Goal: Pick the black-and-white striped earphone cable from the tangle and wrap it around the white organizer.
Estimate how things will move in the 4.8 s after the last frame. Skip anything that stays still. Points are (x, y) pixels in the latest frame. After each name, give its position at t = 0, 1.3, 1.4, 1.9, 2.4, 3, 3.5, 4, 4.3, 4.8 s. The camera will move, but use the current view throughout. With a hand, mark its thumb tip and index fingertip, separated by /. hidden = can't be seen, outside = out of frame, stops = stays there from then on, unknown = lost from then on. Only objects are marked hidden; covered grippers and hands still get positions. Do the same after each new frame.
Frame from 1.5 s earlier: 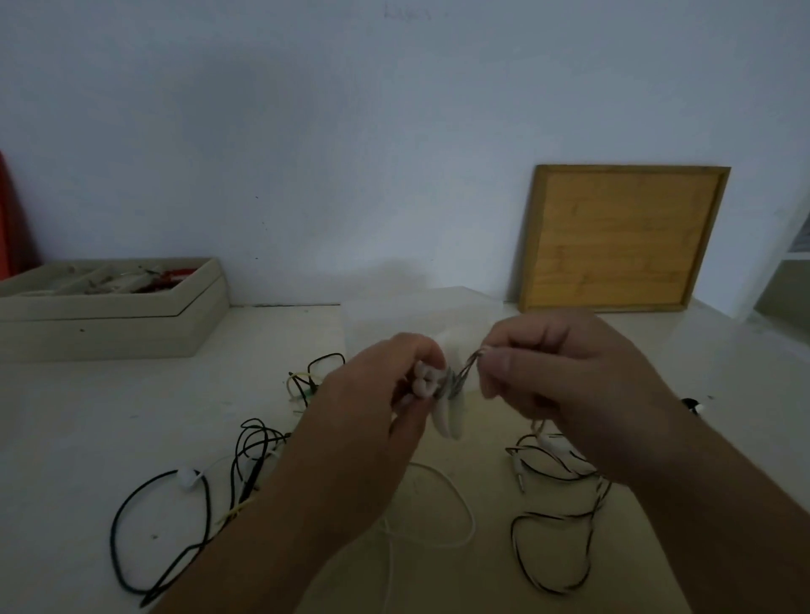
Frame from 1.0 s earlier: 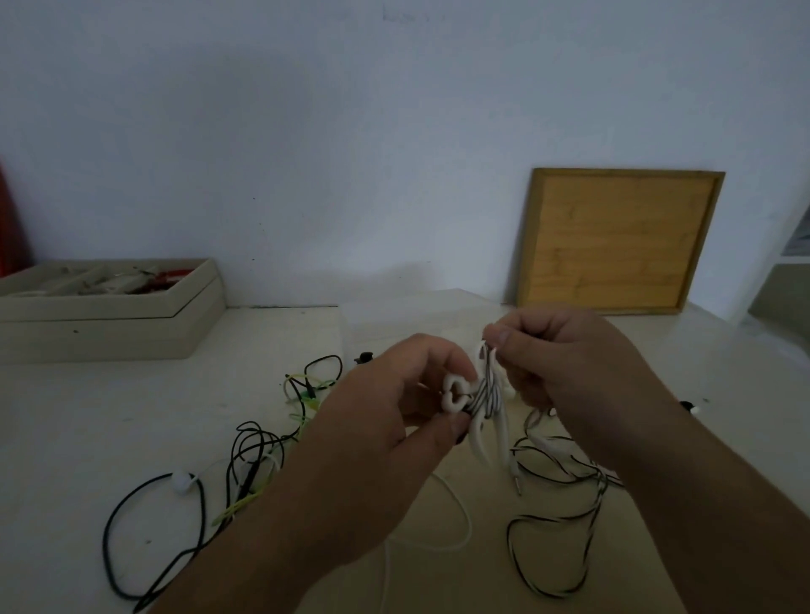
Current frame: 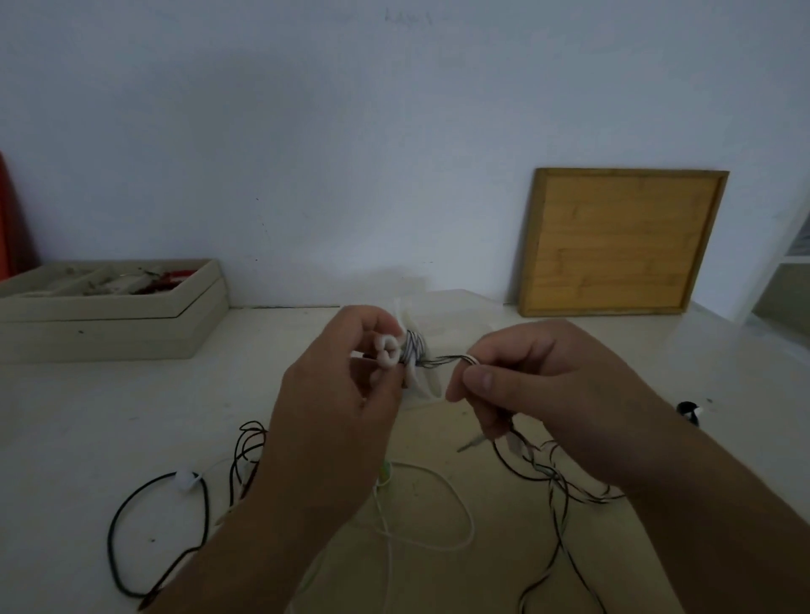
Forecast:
white cable organizer: (405, 352) (381, 337) (377, 339) (442, 409) (473, 420) (429, 357) (395, 342) (438, 381) (466, 412) (488, 418)
black-and-white striped earphone cable: (443, 360) (419, 384) (415, 372) (459, 387) (486, 393) (436, 346) (430, 393) (456, 390) (479, 403) (497, 395)
left hand: (397, 359)/(406, 345) (376, 345)/(374, 326) (372, 346)/(372, 328) (431, 403)/(453, 397) (455, 427)/(475, 405) (419, 369)/(420, 344) (387, 350)/(384, 334) (433, 371)/(445, 370) (457, 405)/(469, 400) (476, 431)/(486, 403)
right hand: (467, 374)/(456, 402) (431, 411)/(420, 435) (438, 405)/(424, 423) (456, 368)/(460, 373) (490, 357)/(487, 355) (446, 354)/(424, 405) (448, 416)/(451, 438) (465, 388)/(467, 405) (469, 379)/(480, 374) (509, 321)/(506, 332)

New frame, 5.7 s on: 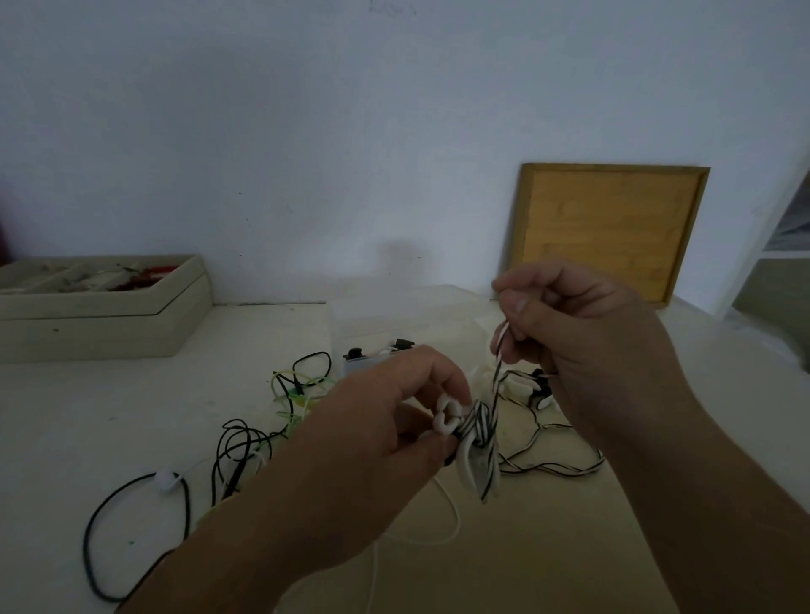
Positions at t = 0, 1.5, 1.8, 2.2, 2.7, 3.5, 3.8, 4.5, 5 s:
white cable organizer: (472, 433) (308, 319) (259, 319) (350, 327) (385, 335) (461, 399) (449, 367) (407, 357) (466, 399)
black-and-white striped earphone cable: (489, 411) (399, 350) (418, 325) (394, 397) (402, 340) (474, 380) (459, 359) (419, 355) (478, 383)
left hand: (450, 431)/(469, 410) (303, 321)/(289, 306) (261, 317)/(237, 306) (347, 328)/(333, 307) (380, 345)/(373, 320) (440, 401)/(461, 381) (446, 386)/(441, 352) (398, 353)/(408, 345) (452, 403)/(466, 382)
right hand: (503, 301)/(493, 293) (494, 381)/(494, 391) (552, 350)/(588, 353) (526, 369)/(500, 297) (407, 395)/(389, 422) (479, 312)/(471, 326) (458, 338)/(449, 376) (437, 372)/(433, 416) (484, 309)/(473, 328)

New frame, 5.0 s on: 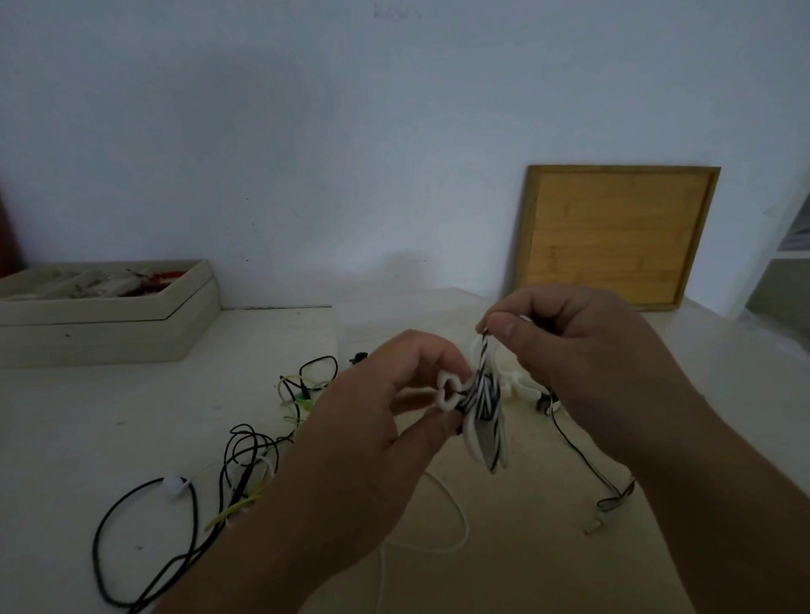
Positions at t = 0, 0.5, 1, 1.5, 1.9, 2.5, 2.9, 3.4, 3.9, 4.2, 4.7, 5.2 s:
white cable organizer: (473, 405) (410, 353) (431, 380) (473, 397) (398, 345) (399, 356) (428, 370) (433, 383) (477, 406) (476, 396) (330, 316) (345, 326)
black-and-white striped earphone cable: (486, 389) (422, 349) (445, 375) (484, 387) (411, 343) (410, 353) (440, 371) (442, 384) (488, 401) (485, 394) (340, 308) (360, 316)
left hand: (459, 409)/(474, 388) (408, 368)/(404, 343) (420, 374)/(436, 362) (464, 417)/(470, 385) (402, 358)/(396, 333) (400, 366)/(392, 342) (414, 364)/(431, 358) (428, 398)/(434, 373) (472, 417)/(478, 395) (481, 422)/(476, 386) (321, 314)/(335, 285) (336, 326)/(339, 305)
right hand: (491, 313)/(480, 332) (436, 407)/(430, 446) (455, 364)/(452, 397) (501, 328)/(496, 360) (440, 391)/(432, 430) (424, 423)/(417, 455) (459, 378)/(454, 405) (491, 391)/(489, 423) (499, 340)/(493, 354) (481, 344)/(480, 368) (469, 450)/(454, 431) (552, 390)/(514, 323)

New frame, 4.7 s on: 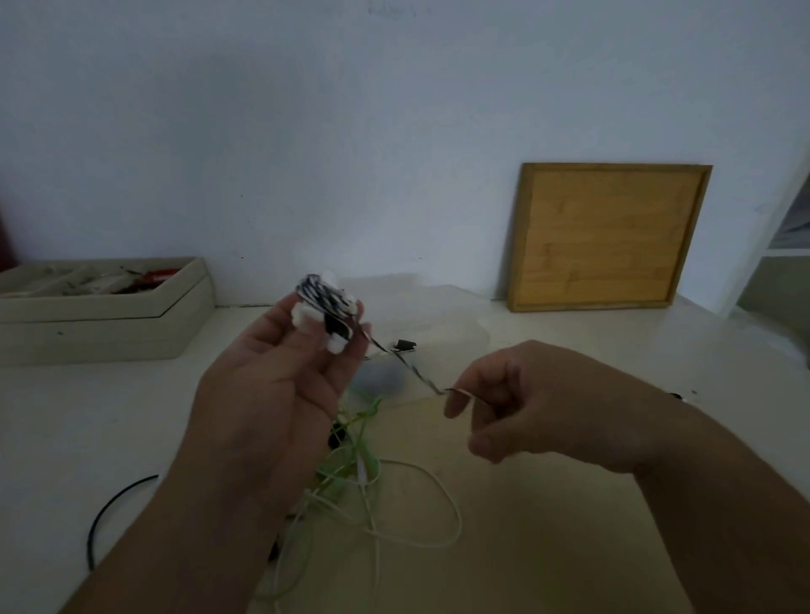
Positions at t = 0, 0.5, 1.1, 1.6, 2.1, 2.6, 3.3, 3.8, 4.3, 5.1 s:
white cable organizer: (324, 313) (339, 323) (384, 336) (400, 347) (428, 373) (474, 400) (391, 347) (449, 397) (455, 372) (427, 386)
black-and-white striped earphone cable: (334, 305) (354, 313) (397, 336) (412, 347) (440, 365) (486, 395) (401, 344) (461, 393) (466, 371) (438, 388)
left hand: (315, 311)/(329, 282) (330, 322)/(333, 302) (384, 348)/(378, 322) (389, 349)/(399, 333) (422, 371)/(434, 358) (463, 408)/(475, 382) (387, 358)/(386, 335) (431, 404)/(452, 387) (461, 397)/(451, 364) (411, 384)/(428, 375)
right hand: (462, 445)/(448, 426) (545, 385)/(508, 319) (415, 385)/(403, 420) (448, 378)/(453, 426) (445, 370)/(440, 411) (478, 317)/(486, 357) (428, 398)/(434, 442) (481, 319)/(480, 349) (446, 345)/(453, 404) (457, 364)/(448, 391)

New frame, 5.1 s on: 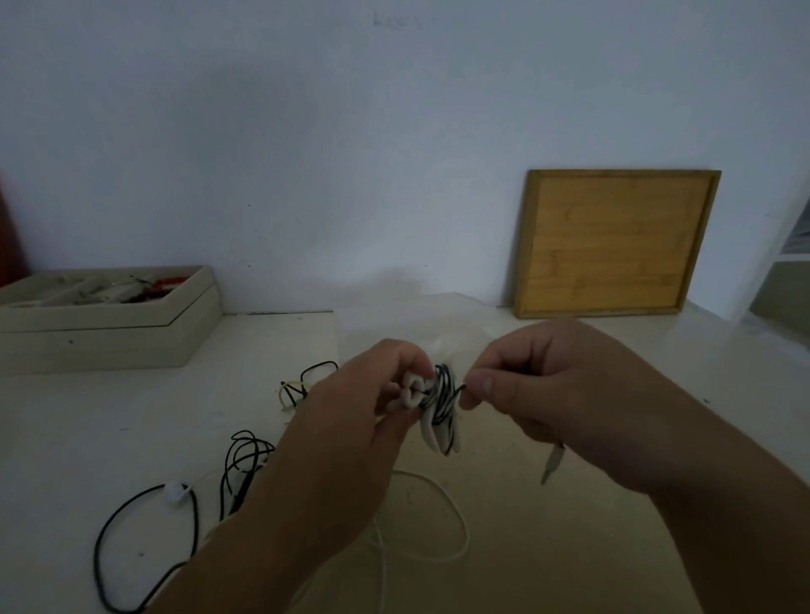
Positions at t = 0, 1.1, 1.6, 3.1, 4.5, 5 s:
white cable organizer: (433, 396) (443, 406) (432, 367) (395, 383) (417, 415) (417, 408)
black-and-white striped earphone cable: (444, 399) (455, 413) (429, 362) (401, 401) (428, 404) (416, 424)
left hand: (417, 394)/(434, 385) (463, 444)/(470, 383) (435, 396)/(445, 345) (365, 323)/(412, 396) (450, 410)/(421, 426) (410, 365)/(407, 434)
right hand: (463, 375)/(455, 402) (481, 353)/(500, 391) (435, 363)/(437, 416) (428, 374)/(395, 327) (450, 368)/(432, 385) (460, 380)/(432, 400)

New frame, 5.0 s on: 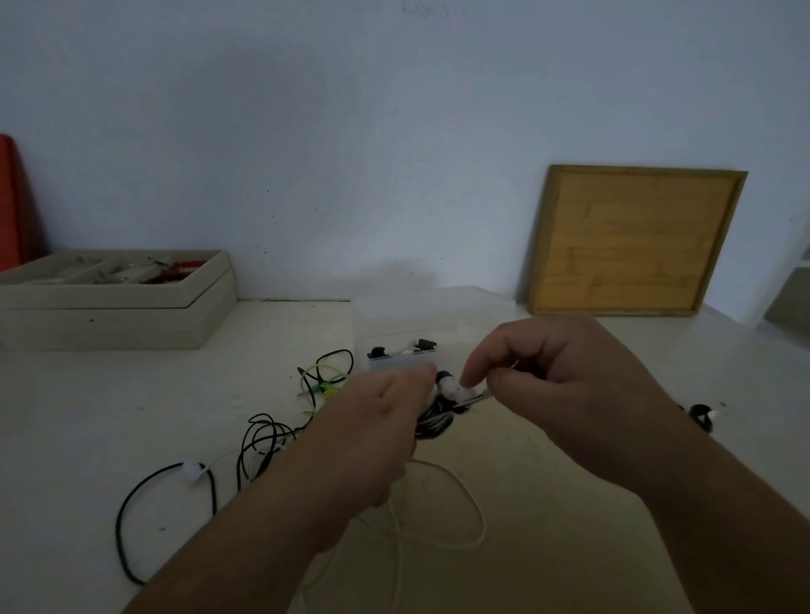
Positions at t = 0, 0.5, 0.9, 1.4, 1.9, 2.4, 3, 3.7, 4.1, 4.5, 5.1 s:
white cable organizer: (440, 398) (462, 410) (460, 411) (459, 410) (463, 434) (467, 434) (451, 398) (460, 398) (477, 419) (431, 366) (435, 358)
black-and-white striped earphone cable: (439, 413) (455, 424) (458, 422) (474, 414) (474, 419) (474, 418) (449, 414) (460, 409) (479, 427) (420, 358) (421, 350)
left hand: (434, 354)/(430, 422) (458, 375)/(479, 430) (470, 356)/(462, 417) (479, 410)/(483, 428) (488, 437)/(483, 448) (497, 435)/(483, 439) (441, 360)/(450, 392) (446, 363)/(459, 405) (462, 381)/(472, 423) (421, 378)/(449, 400) (424, 384)/(460, 368)
right hand: (484, 371)/(458, 390) (481, 366)/(461, 380) (488, 378)/(475, 397) (502, 381)/(486, 400) (474, 391)/(471, 391) (465, 387)/(466, 381) (448, 373)/(473, 378) (477, 350)/(478, 380) (467, 353)/(472, 367) (429, 377)/(430, 374) (438, 366)/(456, 366)

